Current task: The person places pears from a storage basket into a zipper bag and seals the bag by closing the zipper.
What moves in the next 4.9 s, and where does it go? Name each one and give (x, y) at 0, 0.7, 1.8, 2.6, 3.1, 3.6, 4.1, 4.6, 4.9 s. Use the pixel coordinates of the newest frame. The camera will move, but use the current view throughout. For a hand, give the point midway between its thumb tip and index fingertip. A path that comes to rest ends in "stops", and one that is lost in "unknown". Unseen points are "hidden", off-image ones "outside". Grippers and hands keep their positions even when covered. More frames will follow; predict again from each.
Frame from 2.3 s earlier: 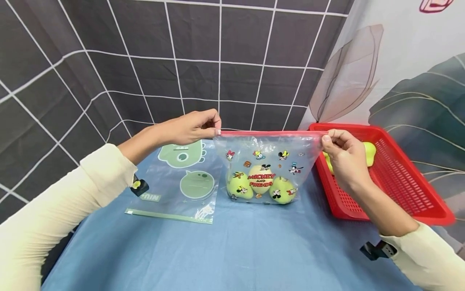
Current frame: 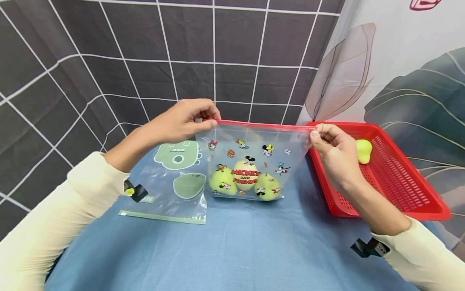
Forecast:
Mickey zipper bag of pears: (249, 162) (234, 157) (143, 170) (159, 164) (158, 156) (160, 157) (156, 158) stops
green cartoon zipper bag: (173, 180) (173, 180) (173, 180) (173, 180) (173, 180) (180, 186) (219, 182) (229, 180) (229, 180)
left hand: (219, 123) (192, 114) (106, 126) (176, 143) (190, 180) (184, 183) (178, 184) (193, 183) (221, 211)
right hand: (313, 132) (299, 123) (183, 137) (217, 170) (210, 185) (214, 194) (258, 195) (271, 173) (306, 145)

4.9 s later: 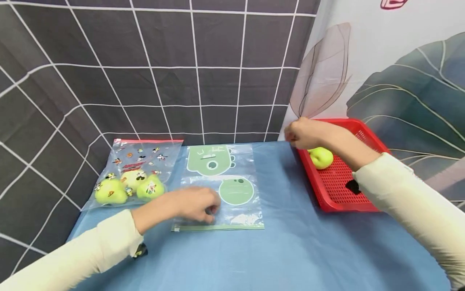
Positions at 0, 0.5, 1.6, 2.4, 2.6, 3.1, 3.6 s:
green cartoon zipper bag: (220, 184) (220, 184) (219, 182) (217, 184) (217, 183) (207, 170) (217, 159)
green pear: (322, 158) (322, 158) (324, 171) (330, 178) (332, 179) (340, 155) (316, 109)
left hand: (212, 218) (220, 230) (216, 216) (218, 200) (219, 186) (221, 149) (224, 125)
right hand: (295, 144) (329, 146) (320, 163) (326, 173) (326, 176) (337, 149) (321, 104)

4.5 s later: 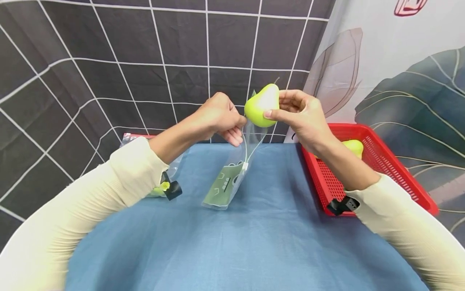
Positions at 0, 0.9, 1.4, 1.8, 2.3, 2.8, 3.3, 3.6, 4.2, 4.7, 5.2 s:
green cartoon zipper bag: (234, 162) (241, 153) (246, 148) (251, 147) (250, 146) (249, 146) (248, 147) stops
green pear: (262, 107) (238, 160) (234, 169) (243, 171) stops
green pear: hidden (319, 148) (319, 148) (319, 148) (319, 148) (318, 148) (320, 146) (322, 145) (323, 136) (321, 120) (309, 91)
left hand: (244, 126) (242, 117) (244, 105) (247, 106) (246, 107) (245, 108) (246, 110) (244, 110) (241, 108) (242, 107) (240, 104)
right hand: (274, 104) (284, 112) (316, 114) (327, 131) (327, 143) (324, 145) unknown

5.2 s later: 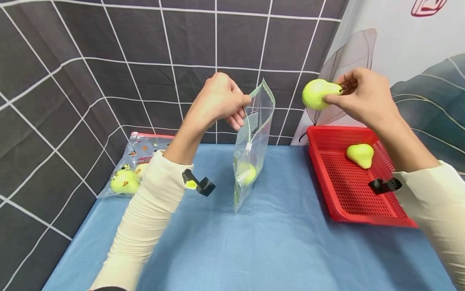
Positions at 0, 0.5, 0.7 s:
green pear: (320, 94) (294, 69) (279, 76)
right hand: (335, 91) (313, 70) (301, 74)

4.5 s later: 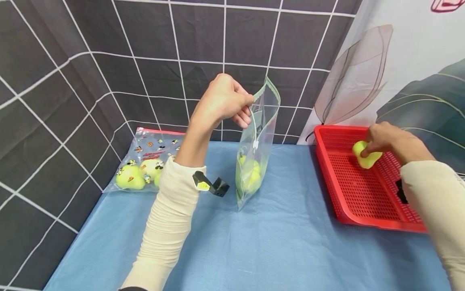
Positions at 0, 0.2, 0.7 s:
green pear: (366, 154) (362, 146) hidden

